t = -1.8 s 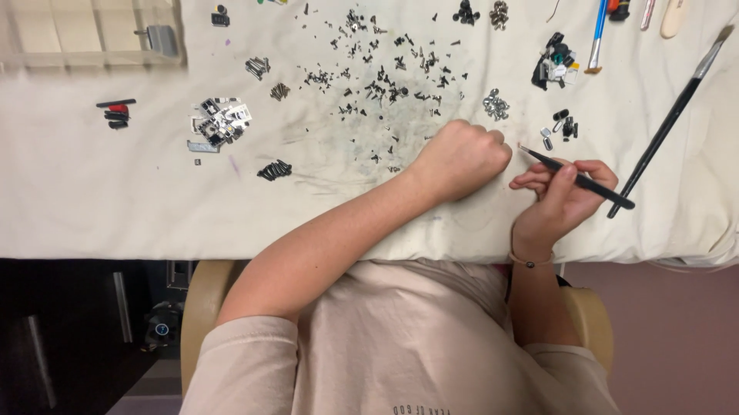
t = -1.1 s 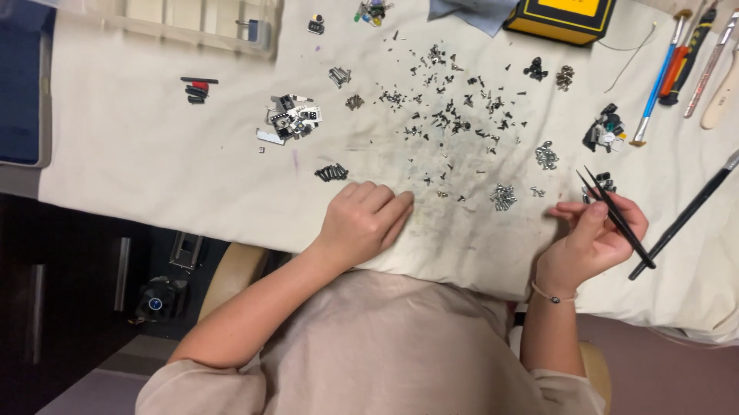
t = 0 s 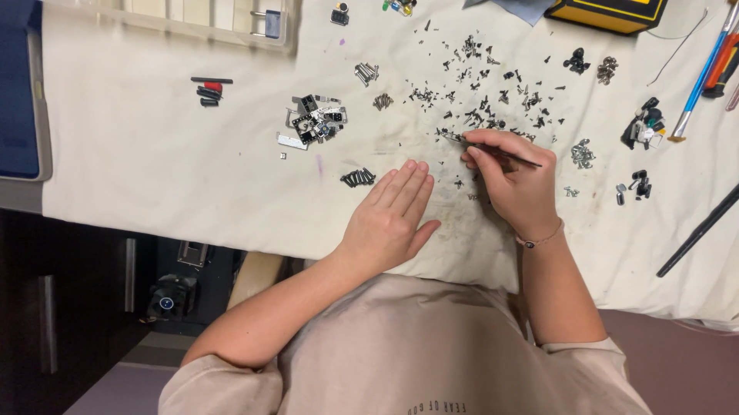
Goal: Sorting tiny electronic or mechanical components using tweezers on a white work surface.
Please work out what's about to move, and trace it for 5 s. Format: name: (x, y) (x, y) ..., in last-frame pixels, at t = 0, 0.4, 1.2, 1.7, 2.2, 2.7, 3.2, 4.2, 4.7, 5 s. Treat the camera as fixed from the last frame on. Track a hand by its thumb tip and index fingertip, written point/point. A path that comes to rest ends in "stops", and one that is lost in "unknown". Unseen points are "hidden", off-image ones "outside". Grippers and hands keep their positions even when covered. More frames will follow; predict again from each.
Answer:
black tweezers: (497, 150) (507, 143) (661, 213) (635, 204) (646, 209) (672, 176) (611, 100) (626, 157) (631, 159) (649, 220)
right hand: (473, 145)/(469, 139) (482, 140)/(480, 133) (639, 199)/(635, 201) (611, 198)/(612, 197) (623, 199)/(620, 200) (644, 165)/(645, 158) (578, 89)/(580, 88) (601, 147)/(598, 149) (606, 145)/(602, 149) (629, 201)/(625, 205)

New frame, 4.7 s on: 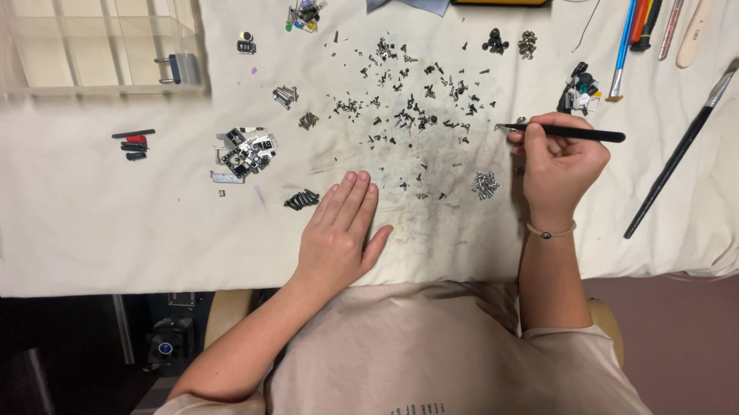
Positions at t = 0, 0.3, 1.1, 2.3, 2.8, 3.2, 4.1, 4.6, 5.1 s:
black tweezers: (563, 131) (596, 188) (586, 195) (574, 196) (572, 196) (571, 196) (574, 202) (570, 201) (584, 196)
left hand: (391, 224)/(376, 188) (391, 224)/(377, 188) (392, 223)/(377, 186) (393, 223)/(378, 186) (393, 224)/(378, 187) (392, 224)/(377, 187) (394, 226)/(379, 189) (485, 205)/(481, 184) (414, 208)/(392, 219)
right hand: (537, 122)/(534, 127) (573, 172)/(571, 176) (564, 180)/(566, 183) (551, 180)/(554, 180) (548, 179)/(552, 179) (546, 180)/(551, 181) (548, 185)/(552, 188) (544, 183)/(545, 186) (558, 180)/(556, 182)

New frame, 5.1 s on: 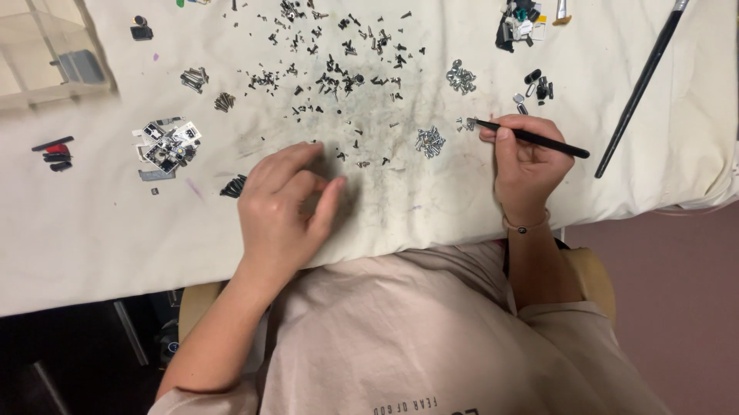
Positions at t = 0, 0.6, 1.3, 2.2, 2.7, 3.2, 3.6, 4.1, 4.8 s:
black tweezers: (532, 137) (415, 56) (413, 41) (438, 1) (488, 20) (469, 31) (434, 55) (389, 61) (299, 81)
left hand: (341, 177)/(323, 193) (277, 202)/(276, 224) (285, 173)/(280, 180) (351, 51)/(353, 52) (305, 55)/(321, 49) (282, 65)/(294, 58) (246, 142)/(249, 135) (313, 194)/(298, 153) (319, 194)/(299, 156)
right hand: (503, 124)/(502, 127) (379, 63)/(376, 52) (393, 37)/(399, 38) (420, 3)/(409, 9) (465, 15)/(457, 24) (444, 29)/(445, 23) (407, 49)/(407, 52) (363, 63)/(361, 60) (279, 82)/(273, 78)

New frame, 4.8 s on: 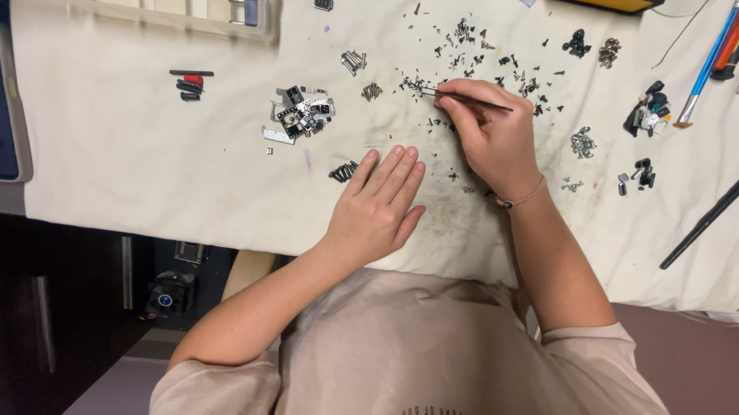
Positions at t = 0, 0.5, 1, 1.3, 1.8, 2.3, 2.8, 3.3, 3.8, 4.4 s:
black tweezers: (466, 99) (470, 98) (475, 97) (507, 98) (556, 68) (553, 64) (495, 58) (466, 61) (586, 101) (665, 206)
left hand: (426, 204)/(424, 164) (424, 205)/(423, 165) (424, 205)/(422, 166) (409, 133)/(409, 91) (421, 70)/(414, 86) (467, 68)/(465, 69) (391, 59)/(393, 71) (384, 56)/(384, 77) (392, 63)/(413, 63) (549, 134)/(559, 139)
right hand: (446, 94)/(442, 88) (453, 92)/(447, 92) (460, 94)/(451, 86) (483, 92)/(469, 92) (536, 57)/(518, 61) (543, 58)/(519, 62) (481, 55)/(494, 52) (457, 60)/(472, 56) (567, 90)/(592, 94) (624, 186)/(641, 193)

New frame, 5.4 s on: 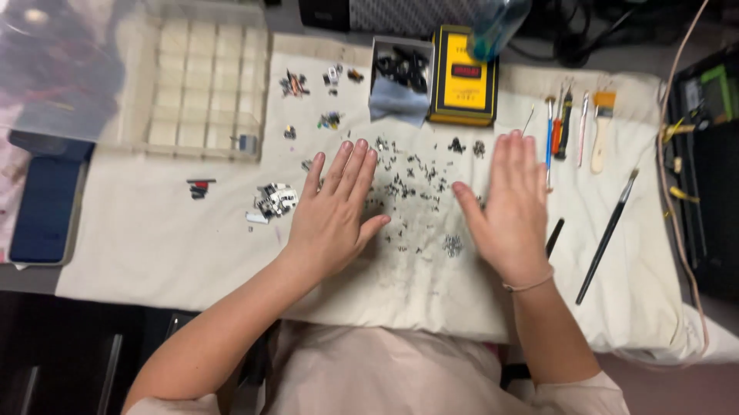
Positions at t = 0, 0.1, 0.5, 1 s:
left hand: (394, 219)/(374, 155) (387, 215)/(365, 149) (375, 211)/(359, 161) (345, 152)/(346, 105)
right hand: (459, 180)/(502, 143) (423, 180)/(465, 136) (386, 175)/(420, 136) (501, 125)/(458, 103)

